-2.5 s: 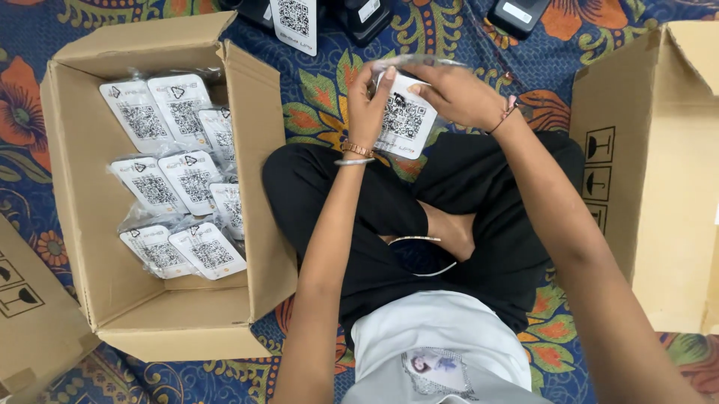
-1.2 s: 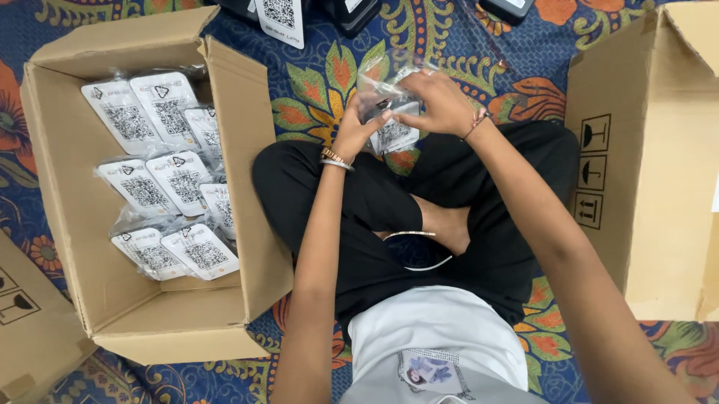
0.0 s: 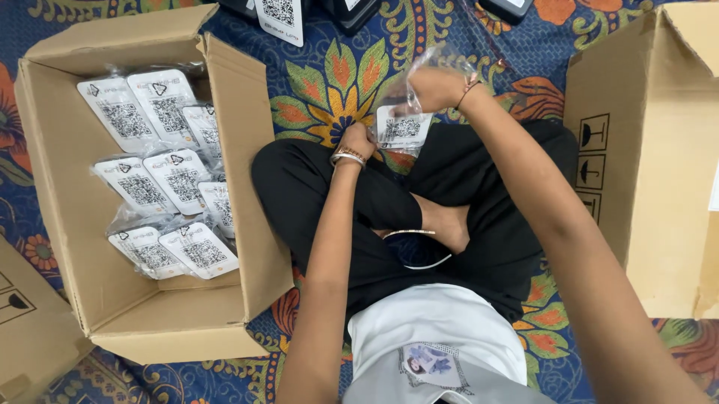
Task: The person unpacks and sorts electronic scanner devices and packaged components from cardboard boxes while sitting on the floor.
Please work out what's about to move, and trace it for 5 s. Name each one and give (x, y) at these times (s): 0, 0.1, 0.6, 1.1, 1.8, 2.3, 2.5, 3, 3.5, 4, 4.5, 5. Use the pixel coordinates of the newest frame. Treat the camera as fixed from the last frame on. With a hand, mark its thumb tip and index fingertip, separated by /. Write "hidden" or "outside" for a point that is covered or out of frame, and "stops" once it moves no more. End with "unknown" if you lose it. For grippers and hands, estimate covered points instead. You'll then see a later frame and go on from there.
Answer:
QR code scanner device in clear bag: (402, 126) (402, 127) (400, 128) (400, 131) (395, 131) (405, 128) (407, 130) (413, 145) (226, 186) (238, 247) (255, 254) (257, 255)
left hand: (380, 146)/(370, 141) (380, 146)/(370, 141) (395, 137)/(363, 99) (398, 110)/(395, 92) (376, 96)/(378, 80) (401, 109)/(399, 102) (408, 111)/(393, 105) (400, 124)/(395, 113) (218, 201)/(217, 181) (237, 262)/(215, 238) (253, 268)/(242, 257) (258, 265)/(244, 258)
right hand: (396, 110)/(393, 97) (393, 121)/(384, 106) (404, 104)/(402, 80) (413, 122)/(429, 72) (413, 73)/(411, 84) (412, 89)/(414, 83) (425, 98)/(423, 91) (407, 96)/(409, 107) (216, 158)/(202, 108) (218, 242)/(208, 209) (257, 248)/(252, 220) (268, 257)/(247, 220)

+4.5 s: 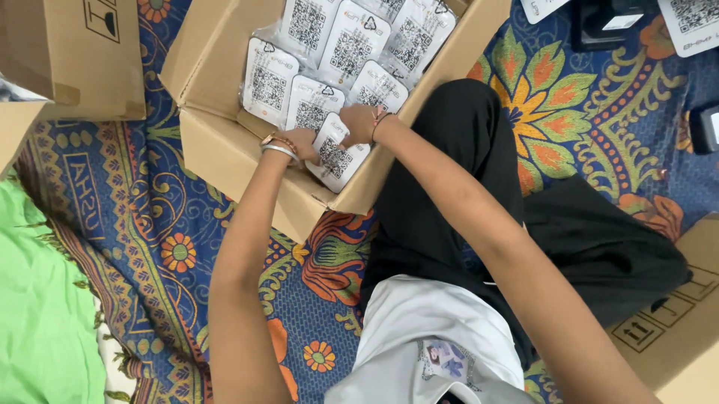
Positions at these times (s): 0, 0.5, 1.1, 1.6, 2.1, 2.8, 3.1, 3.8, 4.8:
QR code scanner device in clear bag: (336, 154) (337, 156) (318, 182) (298, 208) stops
clear plastic bag: hidden hidden hidden hidden hidden outside outside outside (571, 160)
left hand: (318, 166)/(310, 151) (320, 167)/(309, 153) (365, 120)/(335, 77) (473, 222)/(468, 228) (477, 233)/(489, 226) (517, 223)/(546, 186) (624, 334)/(688, 319) outside (553, 151)/(582, 129)
right hand: (341, 150)/(351, 124) (349, 164)/(351, 120) (445, 127)/(445, 110) (698, 318)/outside (678, 291)/outside outside outside outside (606, 171)/(610, 159)

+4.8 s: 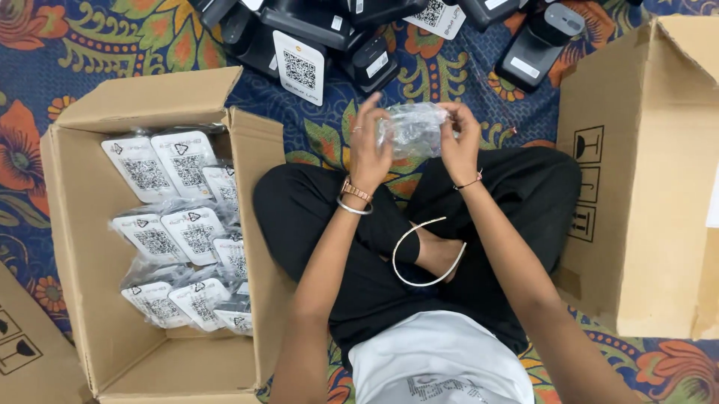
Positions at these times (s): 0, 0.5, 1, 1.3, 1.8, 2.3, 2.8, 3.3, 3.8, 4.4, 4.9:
black scanner device with white QR face: (490, 10) (490, 10) (490, 10) (490, 10) (490, 10) (494, 24) (478, 119) (451, 176) (436, 157) (420, 142) (421, 146)
clear plastic bag: (413, 129) (421, 130) (397, 138) (419, 121) (397, 115) (405, 116) (395, 117) (398, 159) (419, 170) (416, 161) (424, 132)
left hand: (386, 137)/(382, 113) (399, 131)/(388, 134) (371, 120)/(376, 112) (373, 131)/(366, 111) (386, 139)/(393, 134) (394, 140)/(399, 118) (414, 164)/(416, 111) (402, 185)/(424, 125) (418, 156)/(437, 127) (405, 152)/(395, 137) (387, 126)/(397, 111)
right hand: (444, 119)/(438, 109) (401, 147)/(422, 134) (433, 121)/(429, 127) (461, 106)/(465, 91) (443, 116)/(437, 100) (501, 38)/(508, 17) (529, 115)/(506, 112) (502, 187)/(480, 168) (453, 169)/(434, 159) (436, 147)/(438, 134) (461, 123)/(459, 126)

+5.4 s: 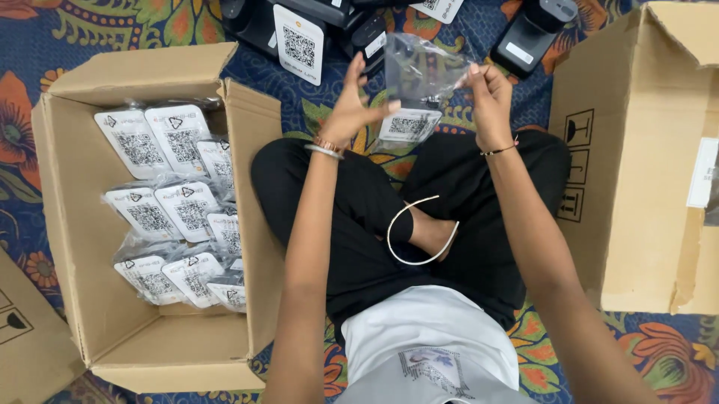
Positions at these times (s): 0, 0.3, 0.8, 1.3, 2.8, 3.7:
black scanner device with white QR face: (409, 122) (410, 115) (411, 126) (409, 133) (327, 113) (255, 125)
clear plastic bag: (419, 88) (425, 72) (422, 95) (415, 112) (335, 118) (253, 125)
left hand: (390, 97)/(366, 57) (399, 104)/(395, 92) (400, 104)/(397, 98) (397, 102)/(407, 102) (302, 119)/(299, 107) (268, 150)/(270, 147)
right hand: (469, 66)/(464, 84) (436, 90)/(444, 69) (470, 84)/(453, 83) (443, 109)/(437, 122) (346, 108)/(342, 71) (257, 112)/(258, 80)

